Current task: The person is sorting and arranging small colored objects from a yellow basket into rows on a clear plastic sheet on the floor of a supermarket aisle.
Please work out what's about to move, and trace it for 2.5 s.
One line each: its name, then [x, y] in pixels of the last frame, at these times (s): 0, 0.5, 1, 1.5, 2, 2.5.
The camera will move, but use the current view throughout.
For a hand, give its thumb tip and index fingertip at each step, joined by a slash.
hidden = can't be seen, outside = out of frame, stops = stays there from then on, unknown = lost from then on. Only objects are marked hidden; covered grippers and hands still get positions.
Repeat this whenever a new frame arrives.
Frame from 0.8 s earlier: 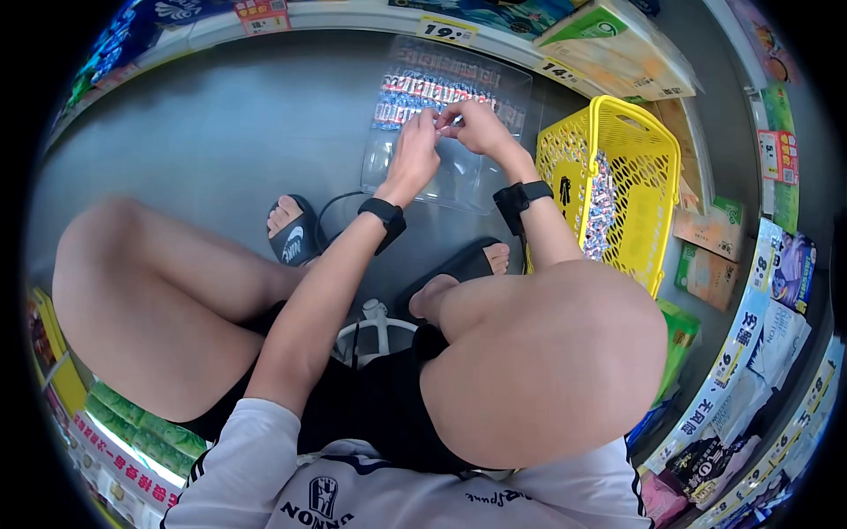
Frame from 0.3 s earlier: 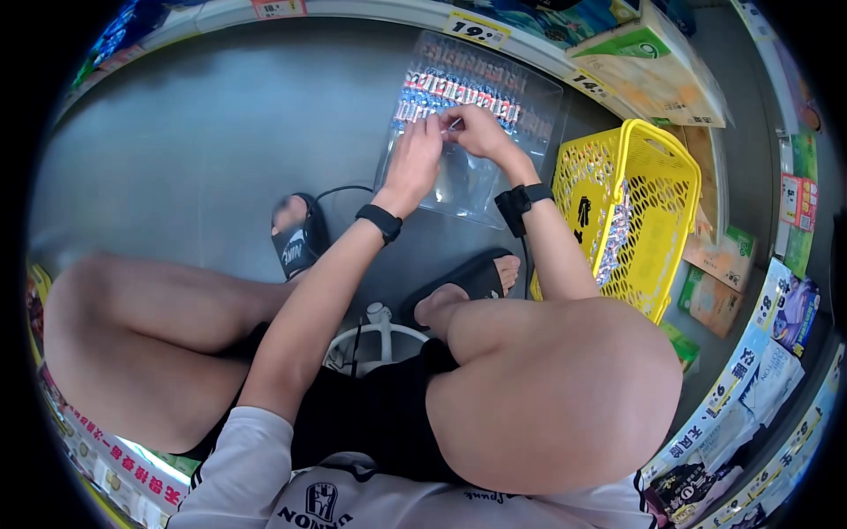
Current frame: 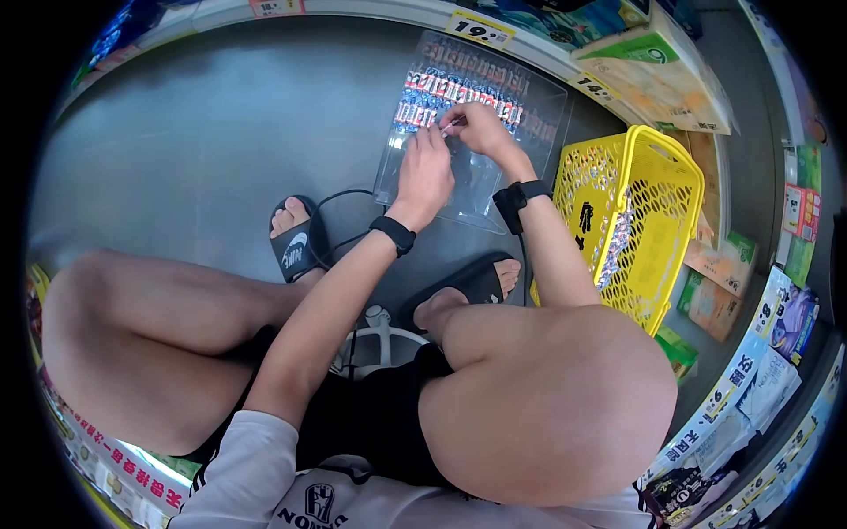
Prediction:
left hand: [441, 152]/[439, 125] [439, 165]/[436, 141] [432, 165]/[434, 123] stops
right hand: [450, 127]/[443, 121] [451, 108]/[448, 92] [446, 121]/[456, 111] [441, 118]/[446, 107] stops

